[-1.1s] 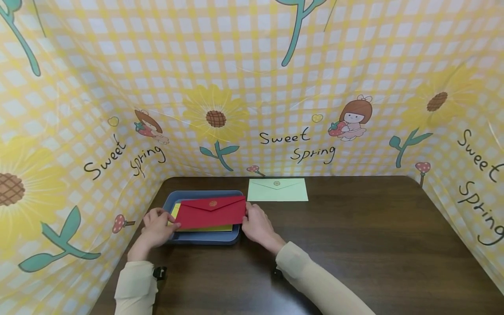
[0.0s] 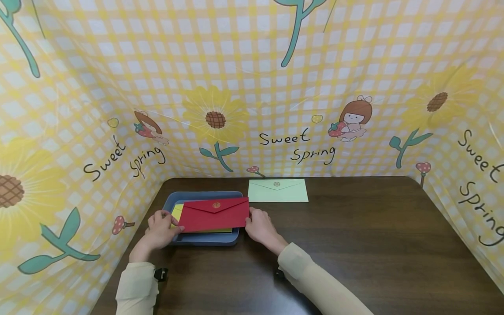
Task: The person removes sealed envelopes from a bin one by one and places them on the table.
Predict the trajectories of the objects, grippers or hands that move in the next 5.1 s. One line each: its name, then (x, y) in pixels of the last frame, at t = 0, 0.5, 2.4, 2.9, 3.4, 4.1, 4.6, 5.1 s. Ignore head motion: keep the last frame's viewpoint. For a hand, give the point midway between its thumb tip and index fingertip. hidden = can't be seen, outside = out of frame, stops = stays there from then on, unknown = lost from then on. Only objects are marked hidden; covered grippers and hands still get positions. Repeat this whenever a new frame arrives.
red envelope: (214, 214) (215, 215) (227, 216) (236, 215) (240, 215) (246, 213) (254, 210) (261, 207)
left hand: (175, 226) (175, 226) (157, 219) stops
right hand: (237, 215) (239, 214) (250, 214) (258, 214) (264, 214) (270, 213) (278, 211) (285, 209)

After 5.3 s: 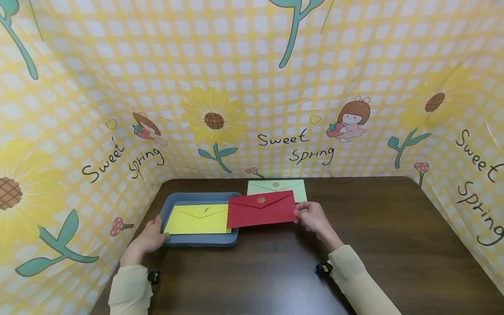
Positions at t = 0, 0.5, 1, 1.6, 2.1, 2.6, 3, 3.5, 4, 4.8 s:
red envelope: (261, 209) (270, 207) (278, 206) (289, 207) (300, 208) (302, 206) (308, 207) (317, 206) (328, 206) (341, 205)
right hand: (286, 210) (294, 209) (302, 207) (313, 208) (323, 209) (326, 208) (331, 209) (340, 210) (351, 211) (365, 209)

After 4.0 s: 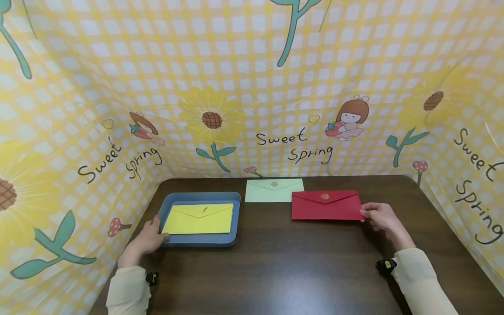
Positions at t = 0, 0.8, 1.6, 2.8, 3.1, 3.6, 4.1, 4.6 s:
red envelope: (327, 205) (339, 204) (343, 203) (342, 203) (342, 202) (342, 200) (341, 200) (341, 196)
right hand: (350, 210) (363, 208) (368, 204) (349, 213) (346, 216) (344, 215) stops

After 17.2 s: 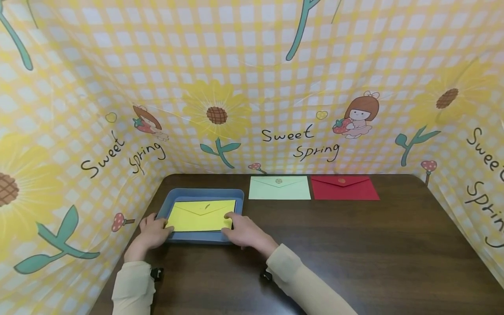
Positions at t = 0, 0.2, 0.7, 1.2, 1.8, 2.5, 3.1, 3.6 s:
yellow envelope: (202, 216) (202, 215) (201, 214) (203, 215) (205, 214) (208, 213) (210, 214) (215, 216)
right hand: (216, 222) (218, 220) (221, 216) (223, 215) (226, 213) (228, 211) (231, 213) (237, 215)

